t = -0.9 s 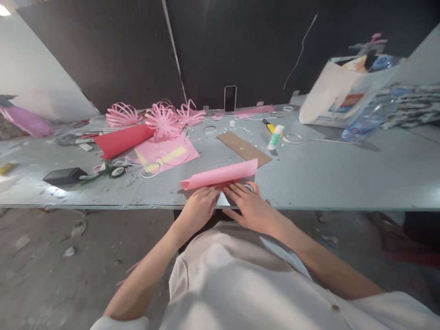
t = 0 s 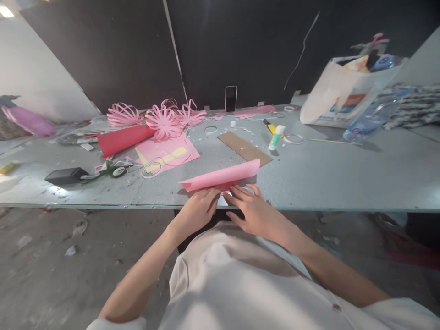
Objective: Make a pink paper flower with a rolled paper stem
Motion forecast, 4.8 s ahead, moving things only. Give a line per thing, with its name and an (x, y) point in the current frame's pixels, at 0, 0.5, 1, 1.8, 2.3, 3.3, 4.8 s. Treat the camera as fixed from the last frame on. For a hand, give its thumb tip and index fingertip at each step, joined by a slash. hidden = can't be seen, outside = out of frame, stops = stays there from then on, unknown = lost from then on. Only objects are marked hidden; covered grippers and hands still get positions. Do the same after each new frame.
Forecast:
right hand: (229, 211)/(221, 198) (231, 212)/(222, 202) (231, 213)/(221, 197) (229, 213)/(219, 194) (226, 213)/(219, 193) (221, 209)/(220, 188) (214, 216)/(216, 188)

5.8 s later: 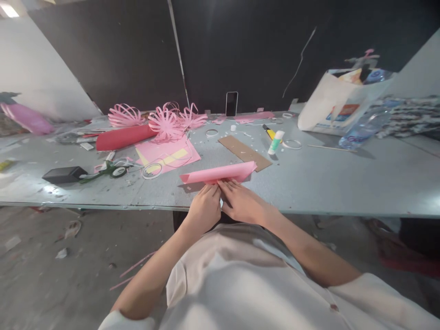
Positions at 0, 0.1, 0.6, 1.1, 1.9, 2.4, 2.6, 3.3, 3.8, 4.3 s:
pink paper sheet for the stem: (219, 173) (220, 174) (220, 172) (219, 169) (218, 165) (217, 164) (216, 162) (213, 159) (212, 157) (211, 154)
left hand: (216, 200)/(227, 190) (216, 200)/(225, 193) (216, 197)/(222, 184) (217, 193)/(220, 180) (220, 187)/(220, 175) (221, 183)/(220, 175) (221, 180)/(221, 172) (218, 174)/(215, 167) (215, 170)/(216, 167) (215, 169)/(214, 162)
right hand: (224, 202)/(216, 182) (225, 202)/(218, 184) (225, 197)/(220, 182) (223, 190)/(217, 178) (225, 183)/(221, 176) (225, 184)/(220, 172) (226, 181)/(221, 172) (222, 171)/(221, 166) (221, 171)/(220, 162) (219, 164)/(220, 155)

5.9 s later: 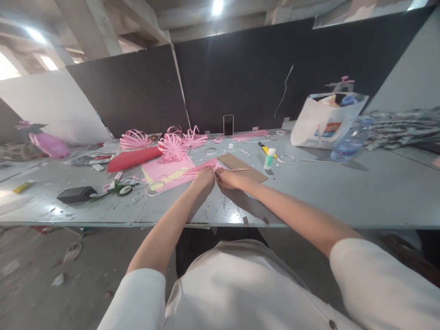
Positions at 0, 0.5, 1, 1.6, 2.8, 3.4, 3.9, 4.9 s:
pink paper sheet for the stem: (209, 166) (209, 167) (209, 165) (209, 166) (225, 190) stops
white and green glue stick: (269, 159) (269, 159) (269, 159) (269, 159) (269, 159) (269, 159) (270, 158) (232, 178)

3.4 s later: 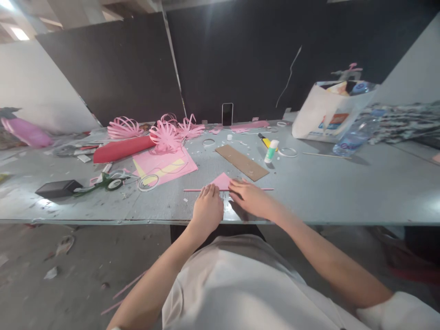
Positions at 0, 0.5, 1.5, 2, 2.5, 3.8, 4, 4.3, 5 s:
white and green glue stick: (271, 151) (271, 151) (231, 173) (225, 171) hidden (223, 171) (222, 170) (223, 169) (228, 173)
right hand: (232, 192)/(228, 193) (269, 156)/(276, 153) (230, 175)/(232, 173) (223, 175)/(225, 175) unknown

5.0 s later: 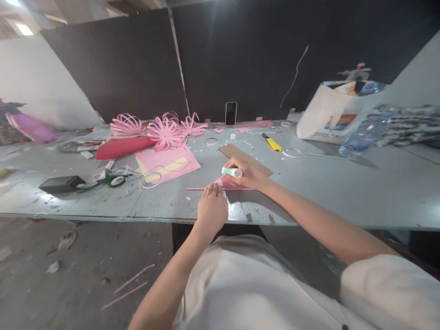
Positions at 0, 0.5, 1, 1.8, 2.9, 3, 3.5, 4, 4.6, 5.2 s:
white and green glue stick: (232, 172) (232, 173) (234, 161) (231, 165) (231, 168) (231, 168) (231, 167) (235, 164) (233, 166) (228, 170)
right hand: (225, 176)/(229, 172) (228, 179)/(227, 174) (229, 156)/(234, 160) (226, 165)/(232, 166) (225, 166)/(229, 168) (225, 166)/(229, 168) (225, 164)/(229, 168) (233, 156)/(238, 160) (228, 161)/(233, 164) (222, 166)/(231, 167)

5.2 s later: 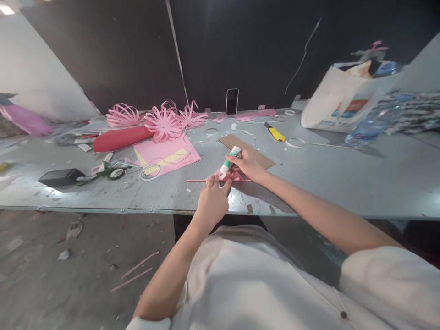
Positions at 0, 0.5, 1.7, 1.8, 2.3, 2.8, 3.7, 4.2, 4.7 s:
pink paper sheet for the stem: (225, 179) (225, 178) (226, 178) (226, 178) (226, 178) (227, 175) (227, 175) (227, 166) (227, 175)
white and green glue stick: (229, 161) (230, 162) (233, 157) (233, 157) (233, 158) (242, 153) (238, 156) (153, 192) (214, 153)
right hand: (223, 156)/(232, 158) (223, 157)/(233, 158) (228, 150)/(234, 158) (228, 150)/(234, 157) (229, 151)/(234, 158) (238, 140)/(243, 149) (228, 165)/(233, 165) (152, 200)/(133, 198) (199, 139)/(211, 148)

